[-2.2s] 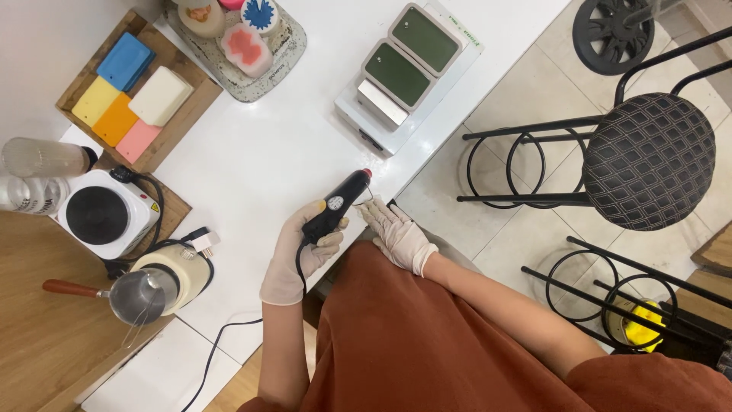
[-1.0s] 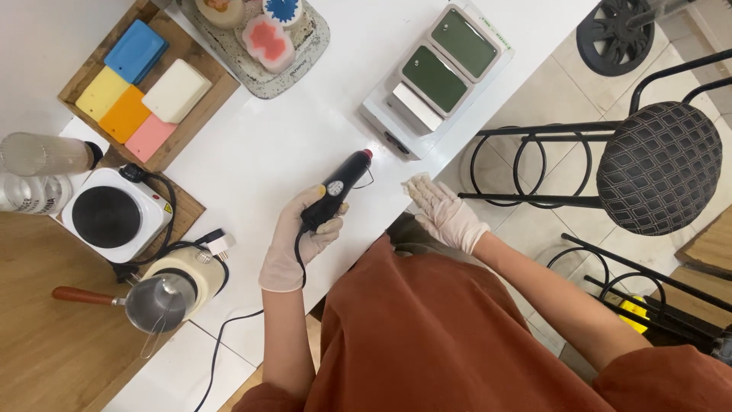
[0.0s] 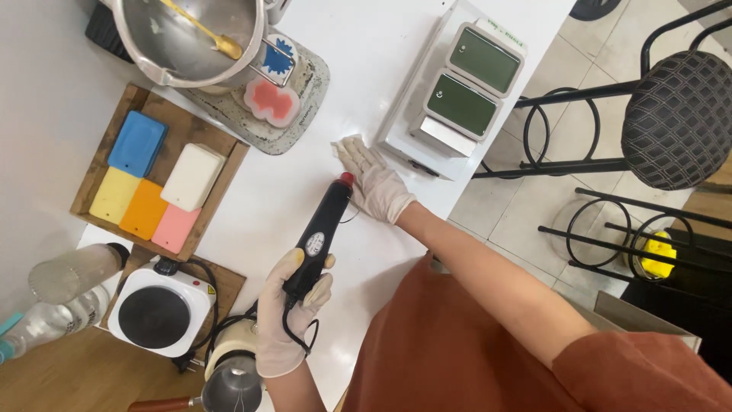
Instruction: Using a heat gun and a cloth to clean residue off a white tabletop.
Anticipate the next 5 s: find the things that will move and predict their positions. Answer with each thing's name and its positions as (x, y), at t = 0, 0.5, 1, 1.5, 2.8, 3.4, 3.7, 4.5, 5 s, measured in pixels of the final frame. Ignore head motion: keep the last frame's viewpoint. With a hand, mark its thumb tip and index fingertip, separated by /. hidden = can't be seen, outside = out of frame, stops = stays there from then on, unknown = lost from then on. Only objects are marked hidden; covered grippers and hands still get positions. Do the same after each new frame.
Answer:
black heat gun with red nozzle: (319, 237) (334, 230) (374, 211) (380, 197) (372, 190) (365, 187) (359, 192) (320, 209) (358, 205)
small white cloth: (347, 148) (429, 180) (435, 187) (436, 182) (439, 180) (439, 181) (435, 179) (412, 180) (420, 178)
left hand: (293, 255)/(320, 255) (308, 246)/(330, 246) (355, 218)/(366, 220) (361, 202)/(376, 210) (353, 196)/(370, 196) (346, 193)/(360, 192) (338, 200)/(353, 199) (295, 222)/(318, 223) (337, 212)/(349, 214)
right hand: (346, 185)/(343, 147) (419, 215)/(427, 178) (430, 222)/(434, 187) (428, 218)/(433, 185) (427, 216)/(434, 182) (427, 215)/(435, 180) (418, 210)/(433, 175) (409, 212)/(409, 177) (413, 214)/(417, 178)

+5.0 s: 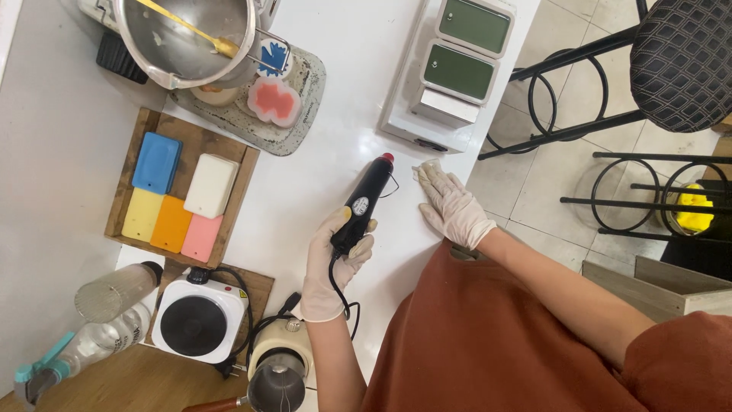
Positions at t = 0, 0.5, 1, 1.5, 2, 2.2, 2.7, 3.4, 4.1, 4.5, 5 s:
black heat gun with red nozzle: (363, 203) (361, 200) (316, 217) (316, 219) (312, 219) (328, 217) (373, 199) (370, 194) (366, 199) (362, 204) (341, 212)
small white cloth: (426, 171) (425, 169) (368, 152) (363, 145) (393, 148) (437, 163) (449, 159) (429, 176) (420, 168) (419, 164) (393, 149)
left hand: (342, 212)/(355, 212) (342, 208)/(356, 208) (293, 232)/(317, 230) (291, 236)/(316, 234) (286, 235)/(312, 234) (304, 234)/(328, 232) (353, 205)/(373, 204) (348, 203)/(373, 200) (342, 209)/(365, 203) (338, 215)/(363, 216) (317, 225)/(344, 228)
right hand: (422, 208)/(423, 171) (421, 207)/(421, 171) (367, 185)/(363, 149) (361, 179)/(362, 141) (389, 183)/(392, 142) (431, 192)/(435, 157) (432, 194)/(443, 157) (442, 170)/(428, 162) (431, 170)/(432, 162) (430, 164)/(427, 164) (405, 147)/(400, 142)

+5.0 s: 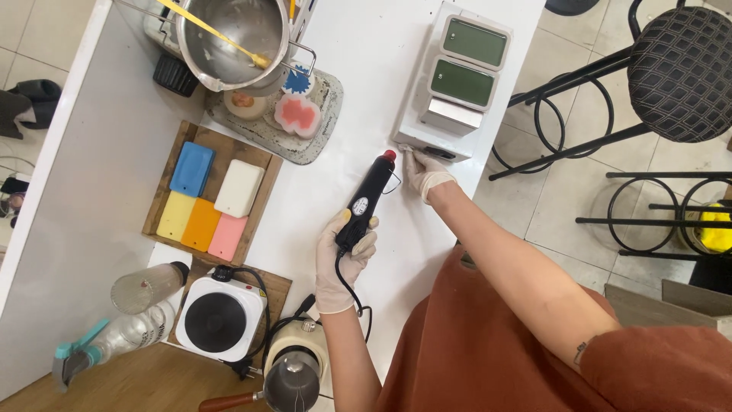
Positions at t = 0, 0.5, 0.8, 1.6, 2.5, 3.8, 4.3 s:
black heat gun with red nozzle: (365, 200) (354, 207) (371, 204) (365, 206) (340, 215) (413, 210) (451, 202)
small white cloth: (407, 152) (399, 148) (437, 165) (445, 179) (389, 132) (455, 201) (460, 198)
left hand: (344, 212)/(367, 215) (333, 220)/(355, 218) (350, 216)/(371, 212) (344, 220)/(370, 224) (319, 235)/(343, 228) (395, 213)/(413, 212) (431, 208)/(447, 208)
right hand: (419, 149)/(413, 145) (412, 150)/(408, 146) (448, 162)/(446, 155) (460, 179)/(455, 175) (372, 166)/(384, 145) (462, 215)/(450, 196) (481, 213)/(463, 197)

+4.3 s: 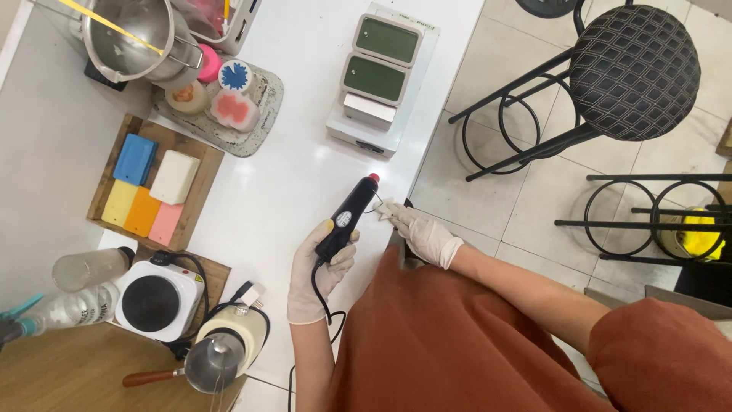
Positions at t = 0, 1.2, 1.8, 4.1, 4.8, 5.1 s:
black heat gun with red nozzle: (347, 216) (338, 262) (311, 305) (305, 255) (305, 255) (296, 276)
small white cloth: (387, 211) (398, 225) (397, 243) (489, 15) outside outside
left hand: (325, 223)/(345, 222) (312, 278)/(335, 254) (327, 330)/(311, 299) outside/(422, 13) (360, 200)/(331, 219) (313, 268)/(273, 257)
right hand: (407, 225)/(390, 209) (411, 230)/(410, 228) (407, 242)/(395, 230) (492, 10)/(484, 6) outside outside

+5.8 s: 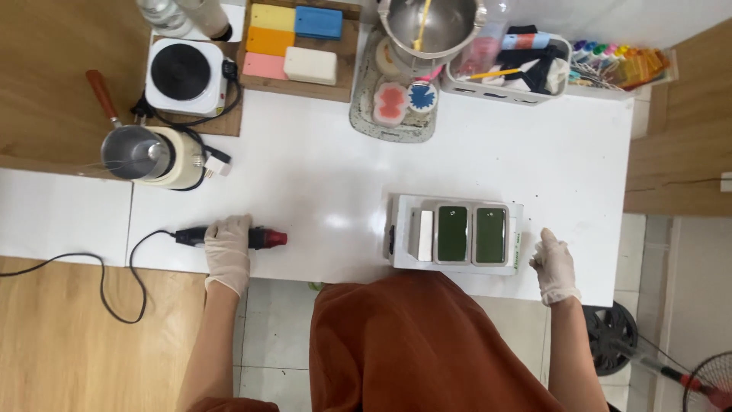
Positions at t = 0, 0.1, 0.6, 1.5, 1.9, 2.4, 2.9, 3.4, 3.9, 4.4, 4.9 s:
small white cloth: (538, 256) (537, 253) (518, 247) hidden hidden hidden hidden hidden hidden hidden hidden
white box stack with two green-filled molds: (459, 235) (459, 235) (451, 237) (449, 238) (445, 236) (423, 223) (385, 198) (350, 183) (325, 170) (304, 158) (303, 157)
left hand: (239, 236)/(248, 219) (247, 239)/(248, 219) (387, 205)/(389, 211) (391, 200)/(382, 218) (387, 196)/(378, 215) (362, 182)/(356, 204) (318, 160)/(321, 187) (281, 142)/(290, 172) (250, 129)/(261, 156) (227, 116)/(243, 137) (227, 117)/(239, 136)
right hand: (551, 230)/(544, 237) (548, 228)/(541, 237) (522, 215)/(515, 223) (518, 209)/(503, 217) (513, 210)/(498, 217) (491, 199)/(477, 206) (456, 172)/(444, 185) (422, 155)/(413, 170) (398, 147)/(390, 160) (382, 135)/(376, 146) (383, 136)/(377, 149)

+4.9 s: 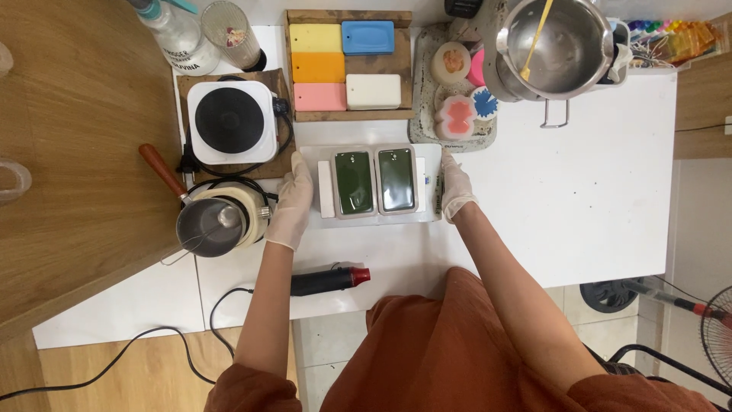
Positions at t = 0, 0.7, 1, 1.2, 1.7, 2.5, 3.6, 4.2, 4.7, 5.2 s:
black heat gun with red nozzle: (313, 283) (307, 271) (325, 289) (366, 308) (434, 314) (487, 324) (449, 282) (449, 298) (439, 299) (431, 307)
small white cloth: hidden (531, 249) (549, 271) (561, 284) (553, 300) (540, 300) (489, 264) (461, 180) (448, 234) (456, 287)
left hand: (298, 157)/(297, 168) (296, 249)/(291, 276) (315, 280)/(300, 275) (335, 313)/(333, 291) (398, 334)/(385, 292) (484, 326)/(440, 309) (450, 300)/(443, 290) (453, 321)/(442, 308) (445, 326)/(431, 312) (438, 334)/(423, 325)
right hand: (448, 149)/(435, 160) (553, 218)/(543, 255) (572, 241)/(560, 273) (583, 258)/(568, 286) (565, 284)/(553, 295) (547, 301)/(541, 296) (479, 289)/(479, 266) (470, 210)/(452, 185) (469, 237)/(441, 233) (472, 279)/(448, 275)

